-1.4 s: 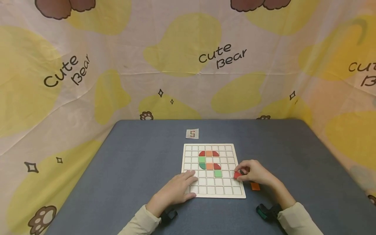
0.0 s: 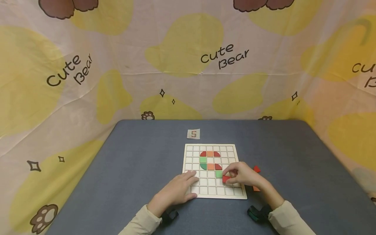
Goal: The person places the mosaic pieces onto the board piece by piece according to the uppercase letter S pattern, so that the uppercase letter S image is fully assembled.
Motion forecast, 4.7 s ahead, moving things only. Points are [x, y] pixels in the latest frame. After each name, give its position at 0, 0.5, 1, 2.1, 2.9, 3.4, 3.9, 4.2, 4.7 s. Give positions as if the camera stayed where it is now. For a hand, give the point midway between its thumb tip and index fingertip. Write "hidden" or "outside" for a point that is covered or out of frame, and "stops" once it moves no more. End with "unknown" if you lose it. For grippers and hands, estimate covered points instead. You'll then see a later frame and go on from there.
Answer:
right hand: [223, 181] [219, 183] [217, 184] [216, 183] [218, 182] [224, 180] [229, 180] [234, 180] [241, 182]

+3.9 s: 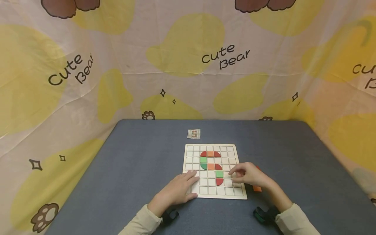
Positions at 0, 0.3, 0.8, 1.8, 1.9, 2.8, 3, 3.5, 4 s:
right hand: [229, 179] [234, 180] [241, 182] [253, 187] [253, 187] [254, 188] [255, 187] [257, 189] [255, 187]

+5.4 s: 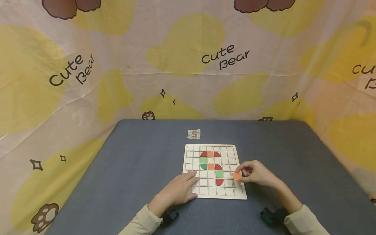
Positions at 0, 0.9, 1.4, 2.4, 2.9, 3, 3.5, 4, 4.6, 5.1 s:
orange square mosaic piece: [237, 176] [224, 177] [218, 179] [212, 180] stops
right hand: [235, 179] [223, 179] [216, 181] [210, 183] [210, 183] [210, 184] [210, 184] [212, 183] [218, 181] [224, 178]

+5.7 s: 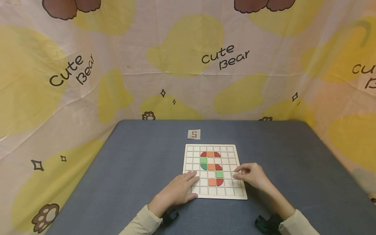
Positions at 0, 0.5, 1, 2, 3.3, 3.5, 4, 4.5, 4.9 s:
red quarter-circle mosaic piece: hidden hidden hidden [256, 169] [257, 170] [257, 170] [255, 170] [250, 171] [244, 170]
right hand: [232, 175] [239, 173] [245, 170] [254, 171] [257, 173] [257, 173] [255, 173] [250, 173] [245, 173]

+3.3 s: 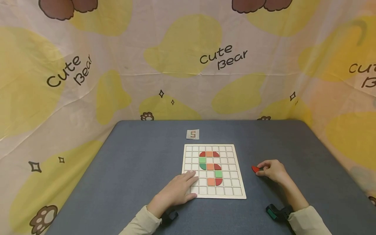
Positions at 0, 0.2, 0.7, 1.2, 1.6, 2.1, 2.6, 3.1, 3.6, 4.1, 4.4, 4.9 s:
red quarter-circle mosaic piece: [256, 169] [255, 169] [254, 169] [249, 170] [243, 170] [239, 171] [233, 172] [228, 173] [222, 174] [218, 176] [216, 176] [211, 178]
right hand: [256, 172] [256, 173] [254, 172] [249, 172] [243, 172] [239, 173] [232, 175] [227, 175] [222, 178] [218, 178] [215, 179] [211, 181]

